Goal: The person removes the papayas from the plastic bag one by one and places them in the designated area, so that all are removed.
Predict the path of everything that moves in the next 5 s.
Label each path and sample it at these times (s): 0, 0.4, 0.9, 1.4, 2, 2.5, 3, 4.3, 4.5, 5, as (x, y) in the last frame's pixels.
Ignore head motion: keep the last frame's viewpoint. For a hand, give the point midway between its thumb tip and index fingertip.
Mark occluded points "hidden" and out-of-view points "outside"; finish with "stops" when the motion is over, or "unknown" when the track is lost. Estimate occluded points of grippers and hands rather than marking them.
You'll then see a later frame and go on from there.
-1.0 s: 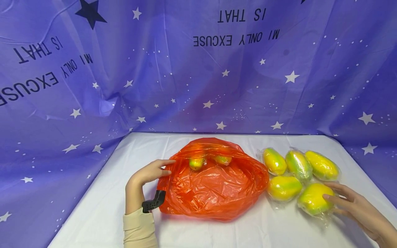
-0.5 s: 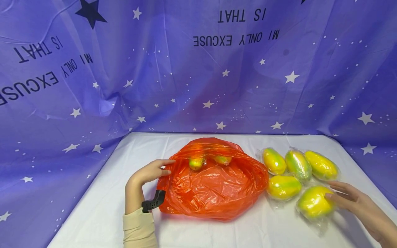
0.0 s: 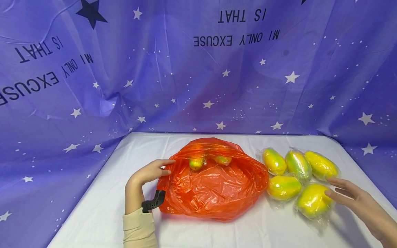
right hand: (330, 185) (324, 183) (308, 178) (279, 170) (254, 168) (236, 171) (230, 167) (226, 157) (226, 156) (222, 160)

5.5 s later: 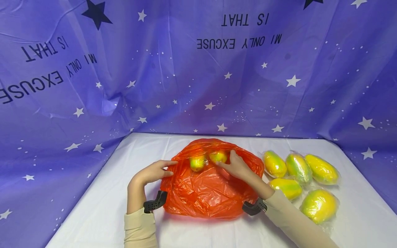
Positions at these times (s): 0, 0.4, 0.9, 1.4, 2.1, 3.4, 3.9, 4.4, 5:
wrapped yellow-green papaya: (218, 156) (218, 158) (218, 160) (218, 161) (220, 167) (246, 163) (263, 162) (283, 160) (307, 161)
right hand: (223, 158) (223, 160) (223, 161) (224, 162) (226, 167) (257, 166) (274, 165) (295, 165) (323, 166)

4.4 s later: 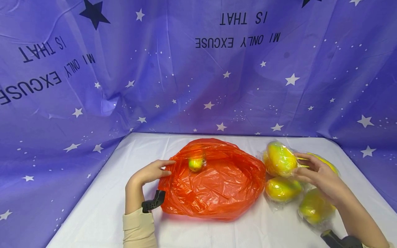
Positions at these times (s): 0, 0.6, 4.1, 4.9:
wrapped yellow-green papaya: (282, 158) (306, 159) (347, 171) (346, 171)
right hand: (294, 164) (322, 165) (361, 175) (356, 167)

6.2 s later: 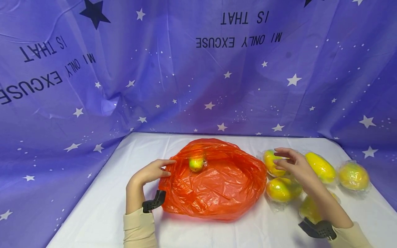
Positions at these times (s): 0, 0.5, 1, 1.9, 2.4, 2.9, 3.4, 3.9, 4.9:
wrapped yellow-green papaya: (197, 162) (197, 162) (197, 162) (197, 162) (197, 162) (196, 161) (195, 163) (193, 170) (197, 175)
right hand: (275, 156) (248, 161) (225, 162) (203, 166) (198, 160) (197, 161) (197, 163) (197, 167) (204, 174)

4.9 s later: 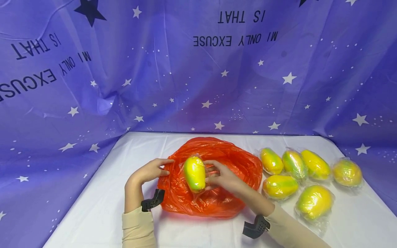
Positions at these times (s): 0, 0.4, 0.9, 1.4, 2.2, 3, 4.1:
wrapped yellow-green papaya: (195, 174) (201, 173) (208, 170) (218, 172) (242, 172) (262, 174) hidden
right hand: (202, 172) (208, 171) (217, 169) (228, 172) (252, 174) (275, 176) unknown

